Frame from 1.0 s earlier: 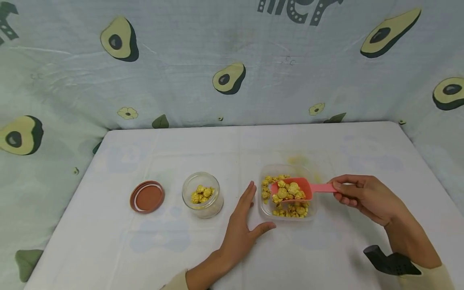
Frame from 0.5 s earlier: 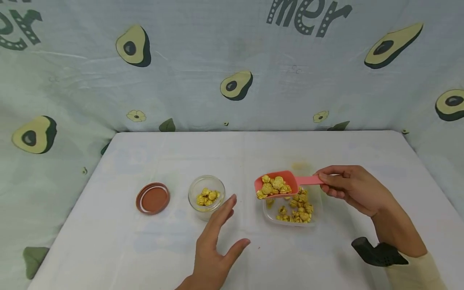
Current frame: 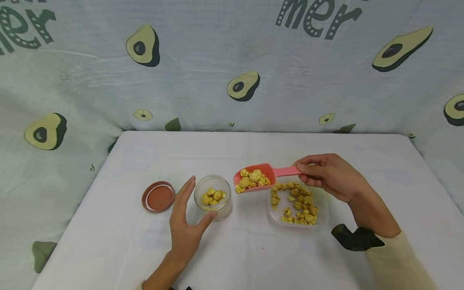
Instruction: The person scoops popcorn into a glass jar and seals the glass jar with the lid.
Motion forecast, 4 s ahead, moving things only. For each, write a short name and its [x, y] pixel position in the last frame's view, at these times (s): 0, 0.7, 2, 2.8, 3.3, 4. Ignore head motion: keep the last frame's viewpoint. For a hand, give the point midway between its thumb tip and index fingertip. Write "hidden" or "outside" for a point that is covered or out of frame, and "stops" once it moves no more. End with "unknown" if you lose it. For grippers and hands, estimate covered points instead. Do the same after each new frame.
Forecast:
pink plastic scoop: [265, 175] [244, 173] [234, 172] [260, 172] [295, 174] [314, 179]
left hand: [203, 196] [206, 196] [206, 197] [205, 197] [200, 199] [264, 212]
right hand: [292, 168] [269, 161] [254, 156] [290, 162] [324, 172] [336, 175]

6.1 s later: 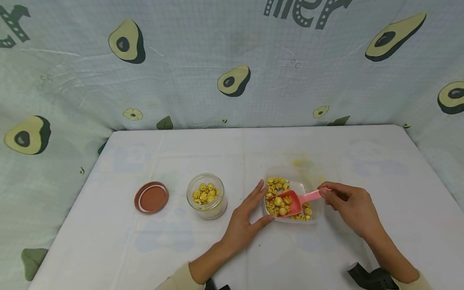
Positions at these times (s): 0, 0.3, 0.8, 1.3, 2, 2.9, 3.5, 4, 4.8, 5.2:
pink plastic scoop: [297, 201] [297, 202] [300, 199] [297, 202] [296, 201] [299, 200] [300, 201] [300, 195] [277, 175] [257, 170]
left hand: [267, 203] [267, 204] [268, 203] [268, 203] [268, 203] [268, 203] [269, 203] [267, 203] [214, 205] [192, 190]
right hand: [316, 190] [318, 190] [323, 189] [320, 190] [320, 191] [325, 190] [325, 189] [324, 188] [306, 168] [284, 161]

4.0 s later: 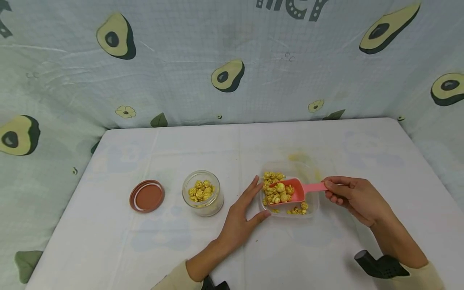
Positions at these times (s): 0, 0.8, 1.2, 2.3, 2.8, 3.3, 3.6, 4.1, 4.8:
pink plastic scoop: [296, 190] [273, 171] [252, 166] [223, 167] [219, 167] [225, 166] [237, 164] [284, 172] [308, 198]
left hand: [263, 199] [210, 202] [187, 188] [192, 192] [192, 193] [192, 193] [192, 194] [177, 202] [243, 215]
right hand: [320, 182] [301, 163] [280, 156] [245, 147] [237, 149] [249, 149] [265, 150] [316, 166] [334, 196]

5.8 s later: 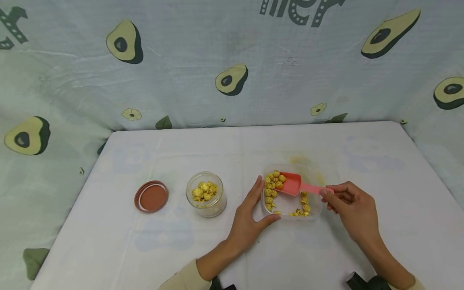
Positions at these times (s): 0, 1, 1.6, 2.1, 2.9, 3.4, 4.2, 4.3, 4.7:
pink plastic scoop: [297, 185] [292, 196] [295, 203] [294, 203] [295, 193] [292, 187] stops
right hand: [321, 191] [318, 191] [319, 198] [317, 195] [319, 186] [316, 181] stops

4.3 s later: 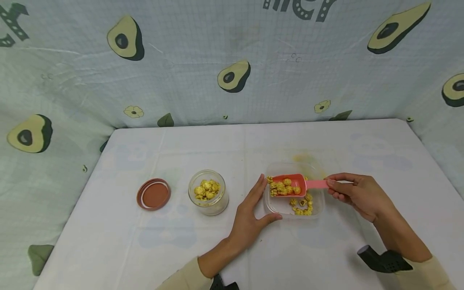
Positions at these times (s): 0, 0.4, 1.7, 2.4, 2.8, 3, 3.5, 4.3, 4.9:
pink plastic scoop: [299, 185] [296, 185] [303, 174] [241, 164] [230, 164] [229, 165] [224, 166] [250, 164] [300, 169]
left hand: [271, 199] [271, 198] [262, 203] [195, 192] [196, 192] [197, 192] [197, 193] [193, 195] [248, 207]
right hand: [323, 180] [320, 178] [332, 173] [270, 154] [256, 151] [252, 150] [244, 149] [282, 150] [327, 159]

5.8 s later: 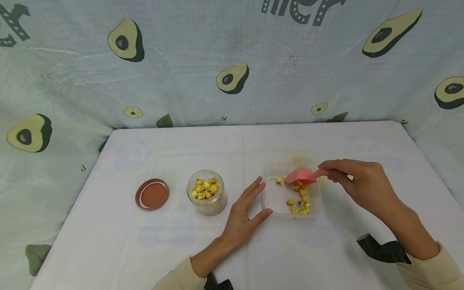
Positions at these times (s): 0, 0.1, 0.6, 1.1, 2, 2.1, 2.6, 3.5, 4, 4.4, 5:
pink plastic scoop: [306, 176] [306, 176] [307, 176] [313, 188] [295, 198] [295, 197] [298, 197] [302, 192] [306, 184] [299, 177] [261, 165]
right hand: [320, 173] [320, 174] [323, 175] [329, 174] [318, 188] [317, 189] [322, 187] [327, 187] [334, 180] [325, 172] [289, 156]

